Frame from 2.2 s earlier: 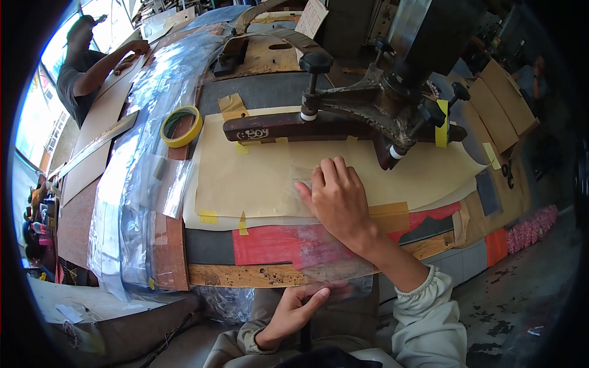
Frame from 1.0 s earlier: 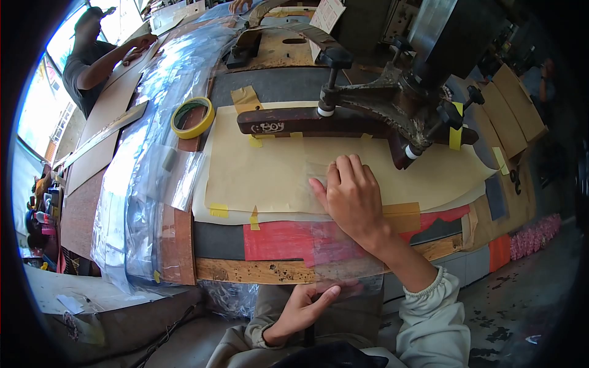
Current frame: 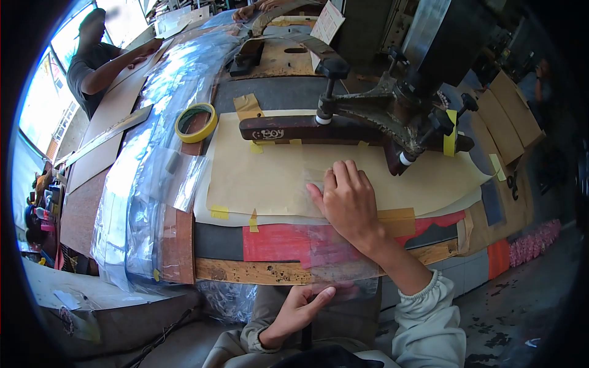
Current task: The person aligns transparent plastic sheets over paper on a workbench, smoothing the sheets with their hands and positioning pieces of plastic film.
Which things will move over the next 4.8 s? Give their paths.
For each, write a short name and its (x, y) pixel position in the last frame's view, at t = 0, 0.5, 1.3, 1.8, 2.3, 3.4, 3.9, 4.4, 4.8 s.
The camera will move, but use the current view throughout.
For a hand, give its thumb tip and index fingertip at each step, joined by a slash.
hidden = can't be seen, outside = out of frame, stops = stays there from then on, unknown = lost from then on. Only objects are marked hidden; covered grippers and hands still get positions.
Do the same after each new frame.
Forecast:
right hand: (312, 190)/(331, 181) (313, 188)/(331, 180) (315, 191)/(332, 183) (315, 185)/(330, 175) (314, 185)/(332, 165) stops

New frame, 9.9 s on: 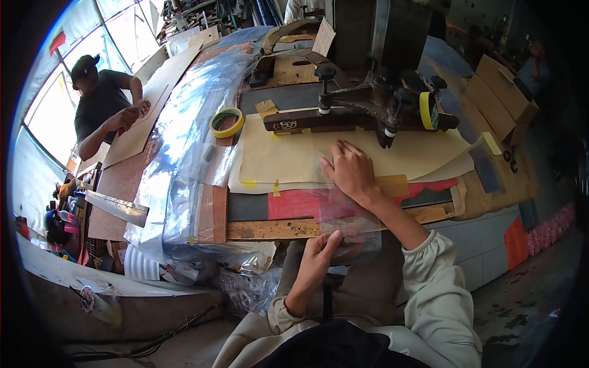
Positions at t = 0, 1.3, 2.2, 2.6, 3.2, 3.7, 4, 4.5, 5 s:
transparent plastic sheet: (346, 193) (334, 257) (338, 269) (333, 283) (349, 245) (347, 231) (345, 228) (351, 233) (353, 228)
left hand: (338, 232)/(354, 235) (337, 297)/(346, 278) (333, 279)/(338, 283) (329, 279)/(326, 285) (342, 253)/(357, 243) (340, 250)/(355, 238) (332, 281)/(352, 249) (344, 289)/(352, 243) (346, 278)/(351, 237)
right hand: (324, 161)/(335, 149) (338, 284)/(338, 243) (348, 270)/(344, 262) (334, 291)/(335, 289) (349, 181)/(366, 158) (320, 188)/(343, 157) (318, 187)/(343, 155) (322, 182)/(337, 152) (321, 175)/(336, 147)

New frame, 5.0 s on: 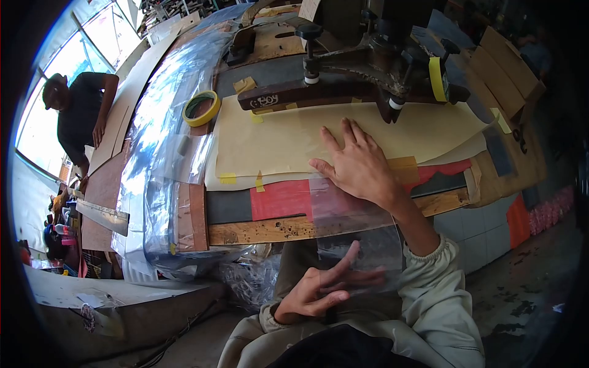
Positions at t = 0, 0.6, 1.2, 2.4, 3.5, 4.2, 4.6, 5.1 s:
transparent plastic sheet: (355, 228) (351, 222) (352, 218) (352, 217) (349, 217) stops
left hand: (348, 293)/(353, 240) (348, 284)/(350, 233) (349, 279)/(350, 229) (349, 277)/(349, 227) (344, 278)/(347, 228) (347, 276)/(348, 227) (345, 275)/(346, 226) (340, 278)/(343, 228)

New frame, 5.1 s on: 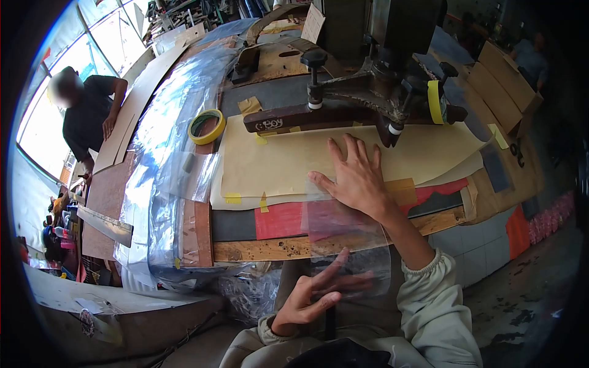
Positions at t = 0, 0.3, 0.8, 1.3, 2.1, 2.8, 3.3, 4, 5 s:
transparent plastic sheet: (348, 234) (349, 233) (350, 232) (351, 231) (344, 222) stops
left hand: (340, 295)/(342, 248) (341, 293)/(344, 246) (344, 292)/(348, 244) (343, 291)/(346, 245) (339, 278)/(347, 247) (335, 264)/(343, 257) stops

